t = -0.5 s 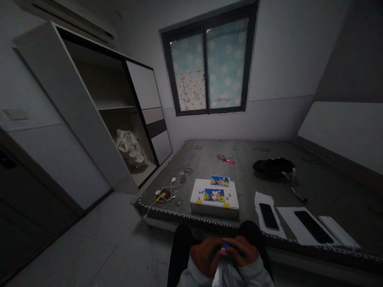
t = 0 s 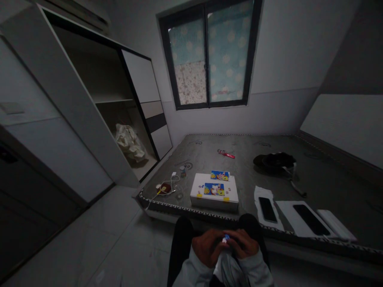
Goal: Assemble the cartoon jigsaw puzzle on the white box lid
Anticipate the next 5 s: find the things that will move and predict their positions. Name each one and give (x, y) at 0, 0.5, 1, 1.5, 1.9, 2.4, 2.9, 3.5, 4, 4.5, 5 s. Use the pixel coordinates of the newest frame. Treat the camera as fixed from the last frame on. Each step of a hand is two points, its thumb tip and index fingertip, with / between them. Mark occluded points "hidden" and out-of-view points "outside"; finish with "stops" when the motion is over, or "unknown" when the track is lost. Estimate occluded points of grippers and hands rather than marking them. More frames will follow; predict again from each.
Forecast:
small blue jigsaw piece: (226, 238) (228, 237) (228, 232) (224, 223) (223, 215) (222, 212) (222, 215) (221, 216) stops
left hand: (224, 243)/(225, 238) (225, 239)/(225, 234) (223, 231)/(225, 228) (220, 220)/(223, 219) (219, 211)/(219, 212) (217, 211)/(218, 211) (219, 213)/(219, 214) (216, 215)/(219, 215) (221, 219)/(221, 212) (220, 220)/(220, 215) (216, 219)/(218, 215)
right hand: (229, 240)/(222, 233) (229, 240)/(227, 233) (226, 236)/(228, 232) (222, 226)/(226, 227) (220, 218)/(224, 218) (219, 214)/(223, 214) (222, 218)/(223, 217) (221, 218)/(223, 222) (224, 217)/(222, 214) (224, 217)/(221, 214) (223, 220)/(222, 218)

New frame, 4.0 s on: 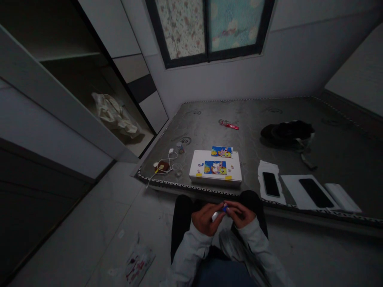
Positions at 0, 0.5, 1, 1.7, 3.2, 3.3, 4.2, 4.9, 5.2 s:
small blue jigsaw piece: (224, 208) (225, 209) (223, 208) (224, 208) (221, 213) (221, 212) (221, 212) (221, 216) (222, 215)
left hand: (224, 213)/(224, 205) (222, 214)/(223, 208) (218, 211)/(221, 207) (222, 213)/(221, 210) (219, 213)/(220, 212) (219, 213)/(220, 212) (223, 216)/(220, 210) (226, 220)/(220, 215) (226, 219)/(220, 215)
right hand: (228, 208)/(225, 202) (227, 208)/(223, 202) (225, 209)/(224, 205) (226, 207)/(222, 202) (223, 211)/(222, 212) (223, 211)/(222, 211) (224, 211)/(224, 209) (223, 215)/(219, 210) (224, 214)/(218, 210)

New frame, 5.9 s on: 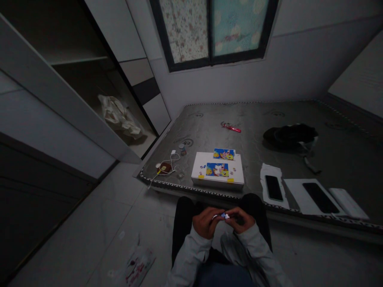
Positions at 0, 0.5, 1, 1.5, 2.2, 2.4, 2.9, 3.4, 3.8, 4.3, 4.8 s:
small blue jigsaw piece: (224, 215) (225, 216) (224, 217) (224, 218) (225, 221) (225, 223) (226, 223) (225, 219) (225, 213) (221, 198) (219, 169)
left hand: (221, 217)/(224, 212) (221, 218)/(225, 211) (222, 218)/(223, 212) (222, 221)/(224, 215) (223, 226)/(224, 219) (225, 227)/(223, 223) (229, 228)/(224, 221) (229, 223)/(222, 217) (228, 216)/(222, 213) (223, 198)/(220, 196) (214, 180)/(217, 172)
right hand: (224, 218)/(225, 215) (223, 220)/(225, 215) (224, 221)/(226, 216) (224, 222)/(226, 217) (228, 224)/(226, 219) (230, 223)/(228, 218) (230, 221)/(226, 216) (227, 216)/(224, 213) (226, 212)/(224, 210) (222, 193)/(222, 194) (219, 168)/(219, 168)

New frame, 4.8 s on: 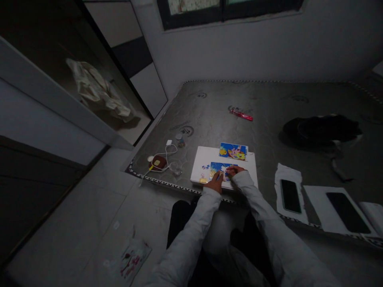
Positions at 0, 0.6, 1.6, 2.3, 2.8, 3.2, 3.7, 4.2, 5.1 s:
left hand: (219, 186)/(223, 175) (221, 185)/(223, 175) (222, 184)/(222, 173) (222, 184)/(222, 173) (222, 184)/(222, 173) (222, 181)/(223, 173) (220, 173)/(221, 173) stops

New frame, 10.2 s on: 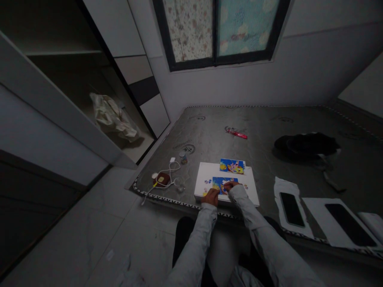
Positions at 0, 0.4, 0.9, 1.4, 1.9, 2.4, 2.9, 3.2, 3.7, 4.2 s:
small blue jigsaw piece: (223, 187) (223, 187) (225, 187) (224, 200) (207, 190) (230, 199) (228, 197) (229, 197) (224, 184) (225, 182)
left hand: (217, 194)/(220, 191) (209, 192)/(214, 189) (221, 201)/(225, 197) (224, 205)/(224, 206) (206, 193)/(207, 194) (231, 203)/(230, 204) (227, 194)/(225, 196) (227, 195)/(225, 196) (224, 184)/(224, 182) (225, 184)/(225, 183)
right hand: (225, 187)/(224, 186) (225, 187)/(224, 187) (226, 185)/(226, 185) (225, 198)/(224, 198) (236, 205)/(235, 205) (233, 198)/(231, 197) (232, 200)/(231, 197) (234, 199)/(232, 198) (233, 200)/(230, 193) (231, 199)/(228, 190)

